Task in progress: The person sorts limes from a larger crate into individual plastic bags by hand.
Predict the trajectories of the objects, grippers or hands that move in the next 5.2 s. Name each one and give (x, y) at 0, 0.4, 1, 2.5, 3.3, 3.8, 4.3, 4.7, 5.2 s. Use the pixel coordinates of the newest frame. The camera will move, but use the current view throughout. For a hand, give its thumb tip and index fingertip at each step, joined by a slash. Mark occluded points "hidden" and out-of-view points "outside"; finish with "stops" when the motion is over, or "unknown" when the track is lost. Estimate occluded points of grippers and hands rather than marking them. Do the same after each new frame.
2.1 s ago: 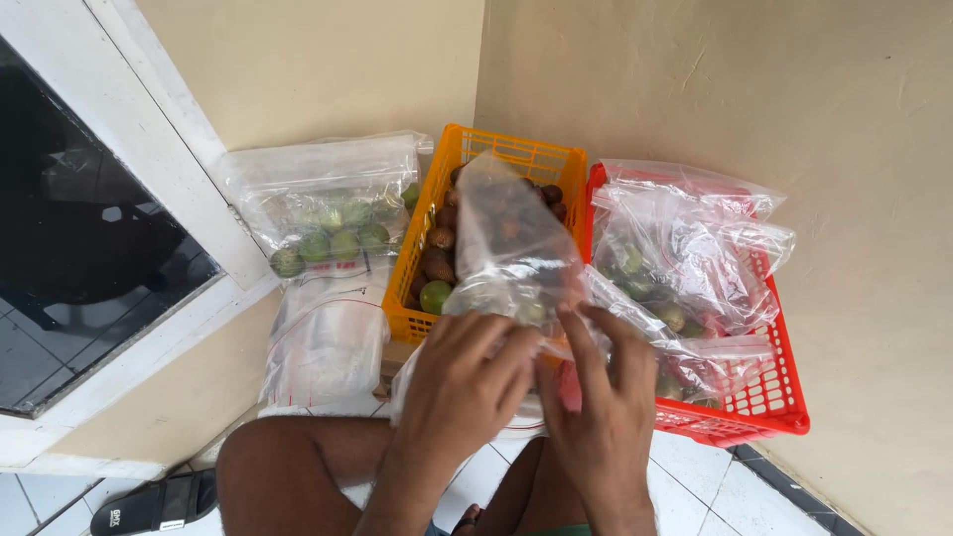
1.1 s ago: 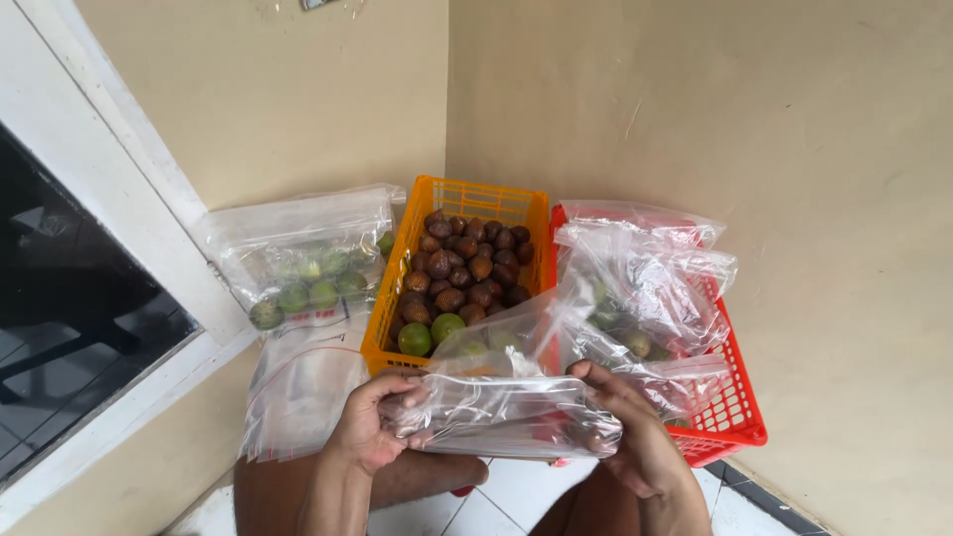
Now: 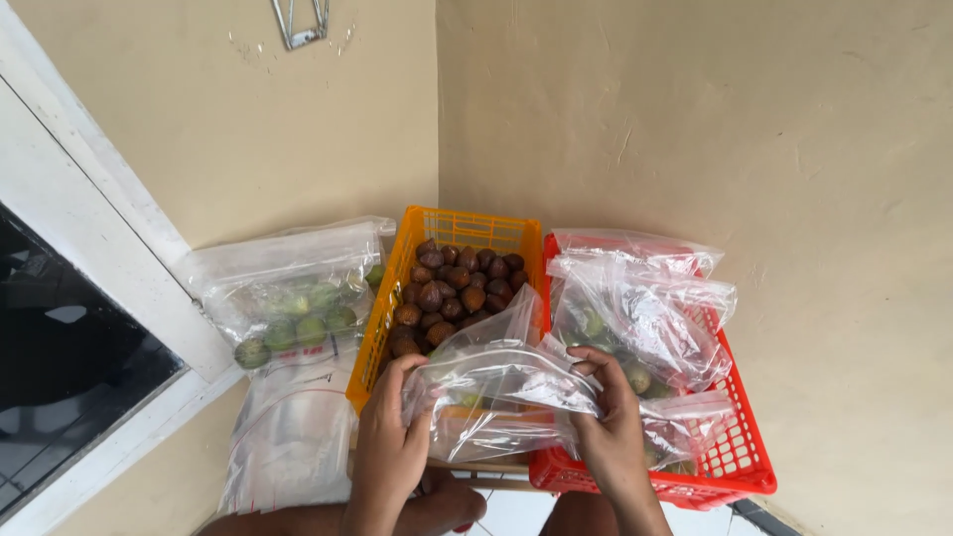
clear zip plastic bag: (499, 387) (501, 378) (492, 427) (506, 381) (533, 421) (521, 423) (458, 404) (459, 394) (441, 393)
left hand: (431, 393)/(426, 363) (474, 411)/(434, 368) (412, 434)/(425, 406) (437, 422)/(433, 403) (485, 419)/(475, 431) (468, 422)/(457, 427) (386, 375)/(379, 390) (382, 363)/(379, 394) (359, 355)/(346, 376)
right hand: (584, 424)/(571, 355) (570, 397)/(576, 361) (588, 433)/(578, 408) (587, 380)/(608, 356) (597, 362)/(616, 358) (593, 372)/(601, 356) (527, 431)/(534, 442) (528, 397)/(513, 397) (523, 415)/(507, 438)

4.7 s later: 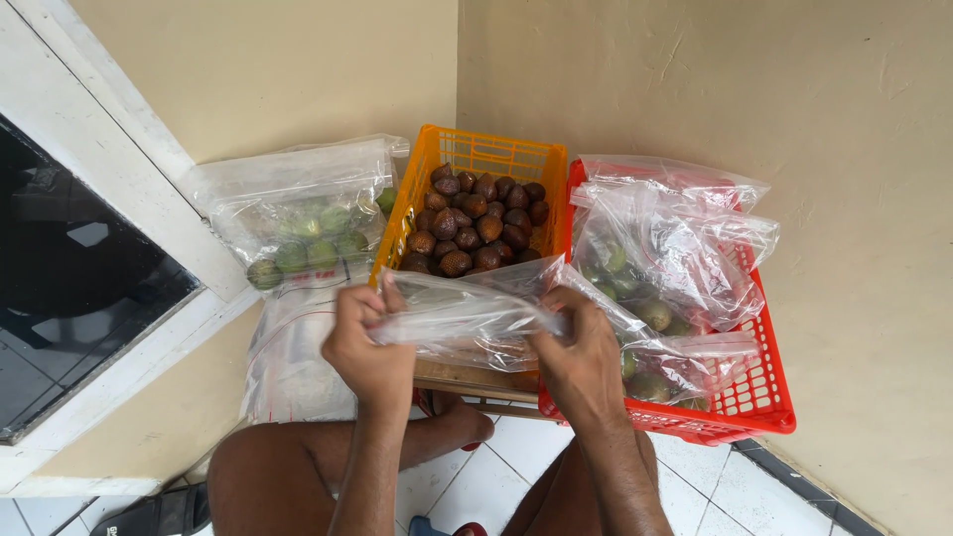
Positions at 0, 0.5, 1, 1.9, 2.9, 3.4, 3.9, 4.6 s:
clear zip plastic bag: (469, 316) (450, 314) (476, 306) (484, 287) (468, 309) (472, 308) (497, 301) (481, 312)
left hand: (390, 280)/(387, 311) (366, 271)/(353, 291) (413, 280)/(390, 276) (435, 300)/(405, 268) (385, 296)/(374, 292) (379, 279)/(388, 266) (435, 329)/(437, 285) (431, 322)/(405, 272)
right hand: (541, 322)/(526, 321) (534, 340)/(517, 362) (524, 325)/(523, 300) (559, 314)/(567, 286) (558, 348)/(573, 340) (544, 342)/(567, 286) (552, 309)/(574, 275) (573, 316)/(572, 312)

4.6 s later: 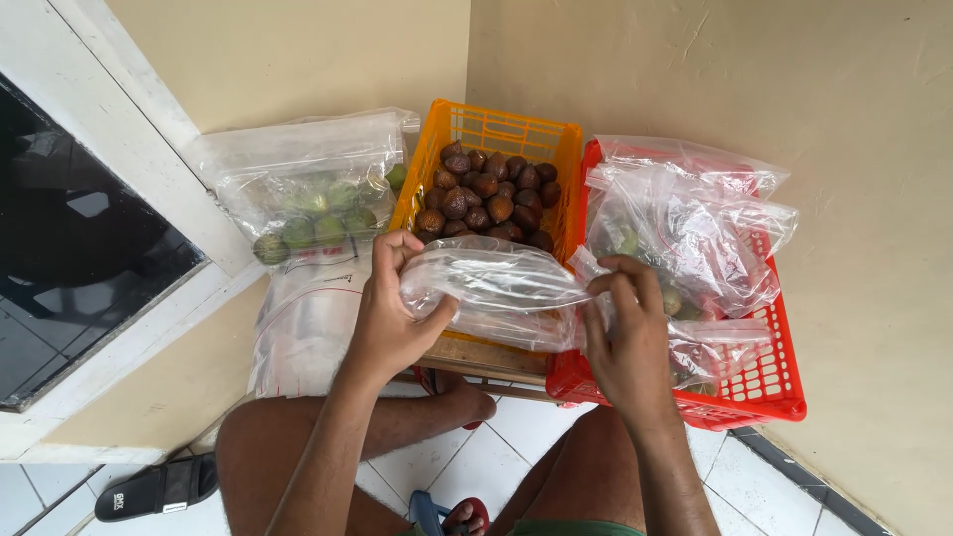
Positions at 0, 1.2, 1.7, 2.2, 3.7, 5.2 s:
clear zip plastic bag: (499, 292) (499, 301) (508, 275) (506, 248) (483, 207) (487, 199)
left hand: (447, 301)/(422, 249) (382, 272)/(400, 269) (438, 289)/(464, 293) (467, 277)/(455, 205) (428, 223)/(432, 198) (442, 202)/(454, 171)
right hand: (592, 299)/(592, 294) (610, 272)/(603, 277) (576, 284)/(584, 262) (578, 263)/(548, 229) (517, 209)/(517, 190) (507, 305)/(495, 277)

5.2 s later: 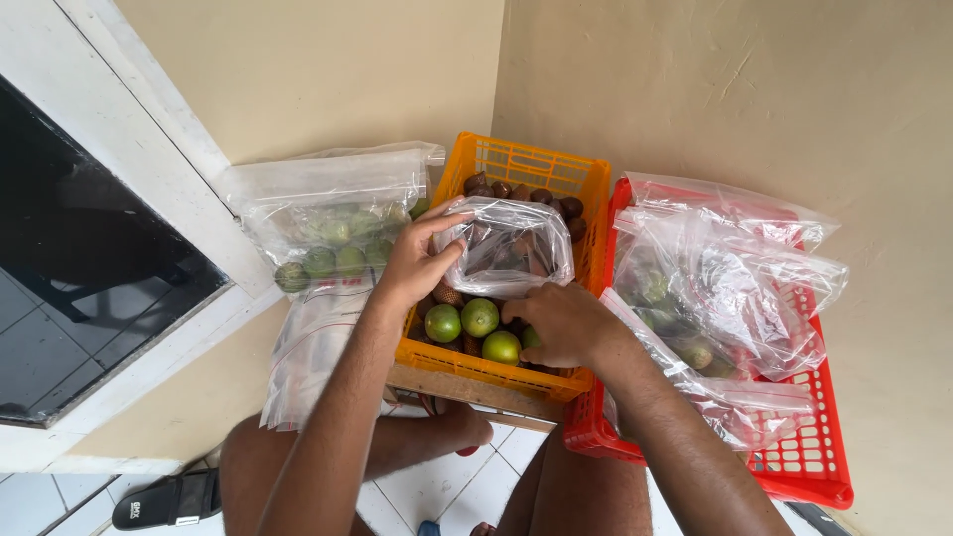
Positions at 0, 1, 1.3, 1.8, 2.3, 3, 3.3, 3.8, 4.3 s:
clear zip plastic bag: (506, 246) (497, 233) (502, 230) (499, 235) (491, 237) (495, 236) (487, 229) (496, 235) (493, 235)
green lime: (502, 348) (483, 252) (488, 251) (468, 250) (467, 257) stops
green lime: (442, 323) (442, 323) (442, 323) (442, 323) (442, 323) (436, 323) (473, 294) (491, 245) (491, 252)
left hand: (460, 248)/(474, 216) (453, 257)/(447, 193) (458, 265)/(464, 186) (460, 264)/(458, 192) (457, 260)/(454, 196) (454, 253)/(451, 189) stops
right hand: (523, 358)/(511, 325) (480, 265)/(482, 239) (490, 259)/(483, 232) (474, 265)/(470, 236) (482, 259)/(478, 248) (456, 338)/(435, 309) (488, 309)/(459, 273) (492, 268)/(481, 227) (499, 269)/(492, 235)

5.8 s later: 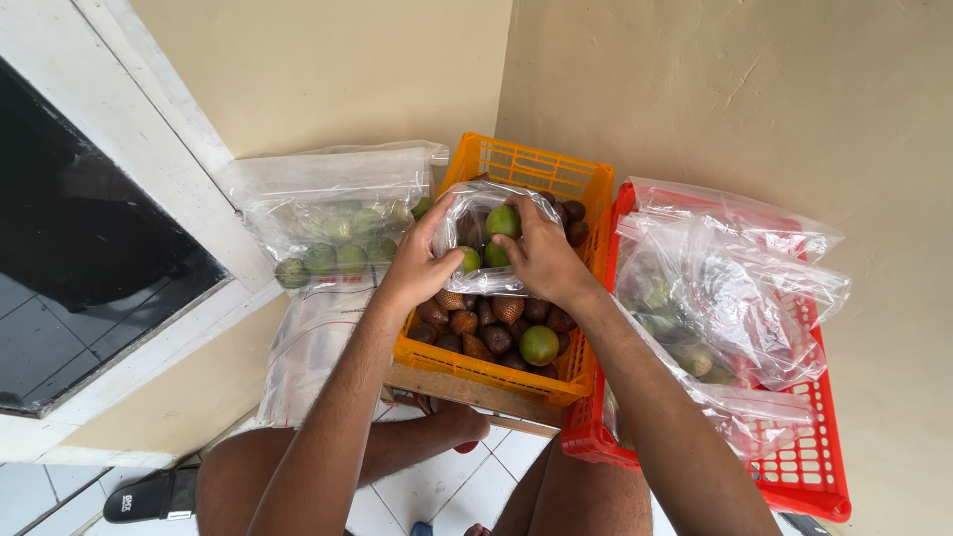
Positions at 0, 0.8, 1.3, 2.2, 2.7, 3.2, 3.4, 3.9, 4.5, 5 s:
clear zip plastic bag: (496, 235) (508, 235) (508, 238) (502, 237) (498, 237) (504, 234) (514, 231) (521, 224) (525, 220) (522, 215)
green lime: (503, 223) (523, 242) (536, 248) hidden hidden (538, 247) (541, 250) (549, 258) (554, 258) (557, 260)
green lime: (539, 344) (539, 344) (539, 344) (481, 263) (488, 269) (491, 266) (492, 272) (495, 268) stops
left hand: (459, 260)/(455, 194) (467, 274)/(466, 199) (462, 266)/(457, 194) (461, 267)/(456, 197) (458, 261)/(452, 192) (453, 246)/(460, 211) (452, 223)/(442, 205) (446, 210)/(449, 191) (478, 214)/(452, 206) (441, 185)/(442, 169)
right hand: (494, 236)/(504, 204) (544, 251)/(530, 244) (539, 324)/(553, 320) (485, 285)/(473, 241) (503, 246)/(488, 224) (552, 241)/(560, 232) (573, 193)/(583, 192) (602, 184)/(608, 162) (606, 174)/(608, 156) (617, 182)/(622, 148)

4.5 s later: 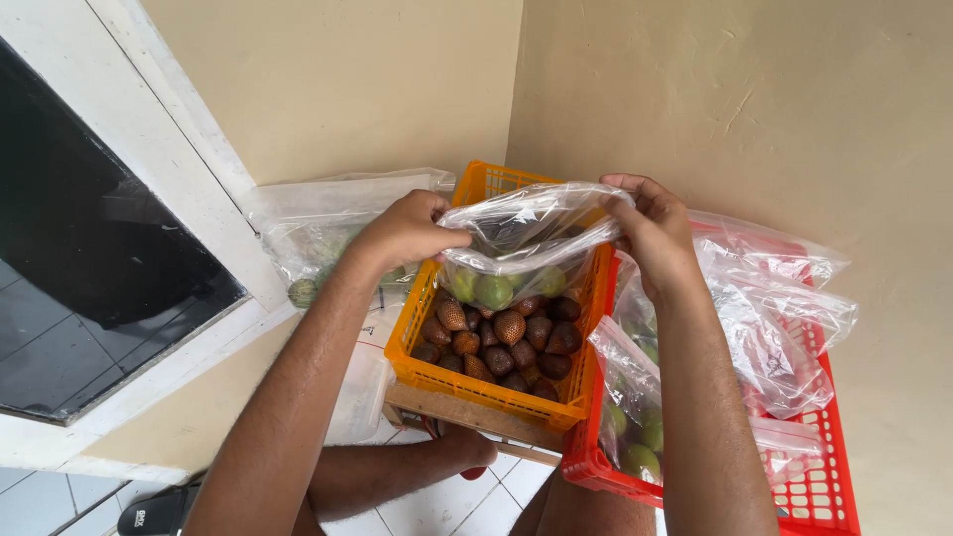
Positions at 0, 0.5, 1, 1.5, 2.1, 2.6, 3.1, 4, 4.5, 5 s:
clear zip plastic bag: (521, 244) (519, 240) (521, 243) (521, 236) (512, 246) (526, 232) (528, 239) (530, 238) (527, 230) (539, 229)
left hand: (475, 238)/(452, 230) (441, 210)/(444, 196) (437, 199)/(436, 182) (431, 190)/(443, 162) (410, 192)/(415, 188) (425, 165)/(440, 153) (428, 189)/(439, 183) (442, 178)/(453, 184) (424, 167)/(439, 159) (435, 171)/(417, 175)
right hand: (599, 201)/(602, 184) (610, 209)/(615, 176) (597, 213)/(605, 186) (612, 199)/(624, 162) (591, 224)/(602, 195) (640, 189)/(670, 159) (642, 204)/(625, 182) (646, 191)/(647, 168) (639, 200)/(658, 163) (660, 187)/(662, 176)

